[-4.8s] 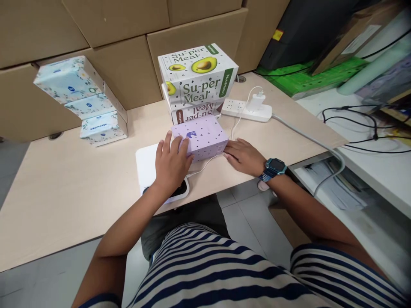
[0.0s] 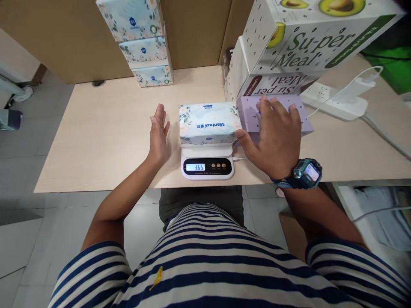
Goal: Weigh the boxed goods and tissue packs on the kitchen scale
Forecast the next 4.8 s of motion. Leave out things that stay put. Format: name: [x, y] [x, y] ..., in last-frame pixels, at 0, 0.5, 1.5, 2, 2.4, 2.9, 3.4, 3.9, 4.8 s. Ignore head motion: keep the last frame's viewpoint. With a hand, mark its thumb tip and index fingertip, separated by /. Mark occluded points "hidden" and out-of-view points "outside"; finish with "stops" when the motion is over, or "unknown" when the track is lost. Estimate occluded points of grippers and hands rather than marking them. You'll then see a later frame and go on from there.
floral tissue pack: [209, 124] [273, 87] [293, 100] [298, 103] stops
floral tissue pack: [131, 18] [131, 18] [131, 18] [169, 73] [200, 119] [211, 127] [212, 126] [200, 129] [331, 55]
left hand: [150, 114]/[165, 100] [201, 189]/[220, 71] [108, 62]/[105, 60] unknown
right hand: [236, 130]/[256, 95] [265, 150]/[330, 81] [207, 8]/outside unknown

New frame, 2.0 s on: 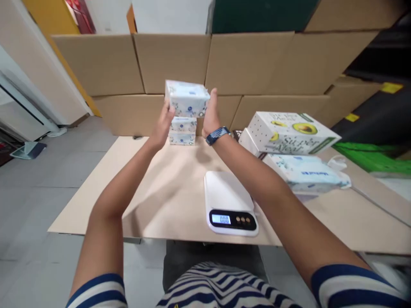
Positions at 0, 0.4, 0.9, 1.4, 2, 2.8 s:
floral tissue pack: [205, 140] [229, 175] [237, 182] [238, 181] [231, 183] [320, 148]

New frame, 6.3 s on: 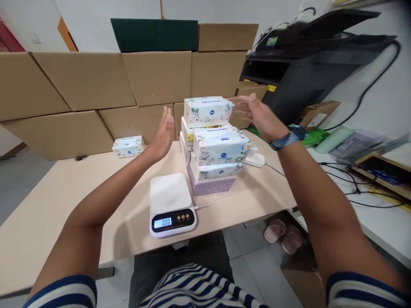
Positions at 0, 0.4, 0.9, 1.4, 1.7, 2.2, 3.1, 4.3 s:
floral tissue pack: [128, 146] [128, 146] [129, 148] [160, 178] [175, 186] stops
left hand: [170, 117]/[172, 106] [105, 143]/[104, 146] [116, 146]/[119, 147] [114, 239]/[128, 193] [144, 218]/[146, 196] [135, 220]/[146, 194] [150, 223]/[152, 199] [134, 202]/[139, 184]

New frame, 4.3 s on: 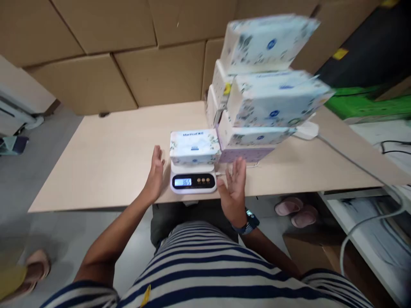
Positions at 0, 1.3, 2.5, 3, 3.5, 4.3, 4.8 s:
floral tissue pack: [195, 146] outside [309, 47] [189, 162] [198, 154] stops
left hand: [154, 160]/[156, 144] [216, 38]/[265, 15] [261, 83]/[252, 47] [157, 210]/[160, 164] unknown
right hand: [217, 182]/[244, 161] [313, 116]/outside [339, 88]/outside [212, 189]/[217, 167] [215, 182]/[219, 164] [222, 179]/[219, 168] [225, 180]/[221, 171]

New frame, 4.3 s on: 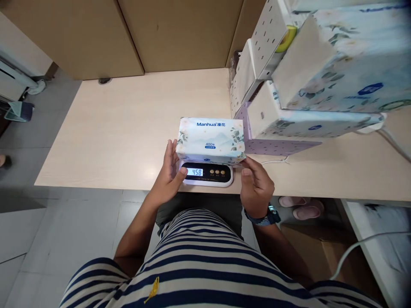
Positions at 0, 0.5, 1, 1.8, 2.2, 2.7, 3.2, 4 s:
floral tissue pack: [211, 139] [211, 140] [211, 140] [211, 140] [155, 132] [164, 93] [165, 72] [161, 70]
left hand: [185, 171]/[170, 138] [170, 163]/[175, 140] [169, 164]/[174, 141] [132, 161]/[110, 139] [149, 146]/[157, 131] [157, 105]/[164, 89] [162, 83]/[166, 68] [158, 80]/[163, 66]
right hand: [240, 172]/[238, 158] [245, 173]/[240, 161] [243, 173]/[240, 161] [163, 183]/[161, 158] [219, 176]/[222, 163] [222, 177]/[223, 167] [207, 169]/[220, 147] [210, 165]/[221, 147]

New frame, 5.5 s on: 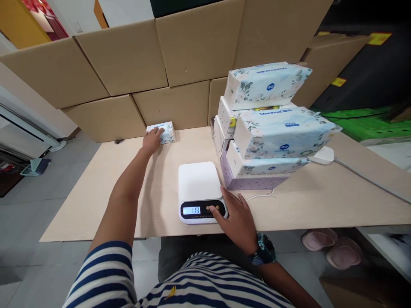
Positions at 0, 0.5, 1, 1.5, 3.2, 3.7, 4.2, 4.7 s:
floral tissue pack: [284, 133] [284, 133] [284, 133] [284, 133] [203, 176] [146, 160] [149, 120] [160, 123]
left hand: [158, 139]/[163, 131] [157, 138]/[163, 130] [159, 137]/[164, 129] [172, 139]/[172, 127] unknown
right hand: [211, 205]/[218, 188] [212, 206]/[221, 183] [214, 207]/[224, 182] [224, 205]/[239, 182] [214, 207]/[235, 183] [153, 186]/[156, 154] [158, 124]/[165, 107] [166, 130]/[172, 120]

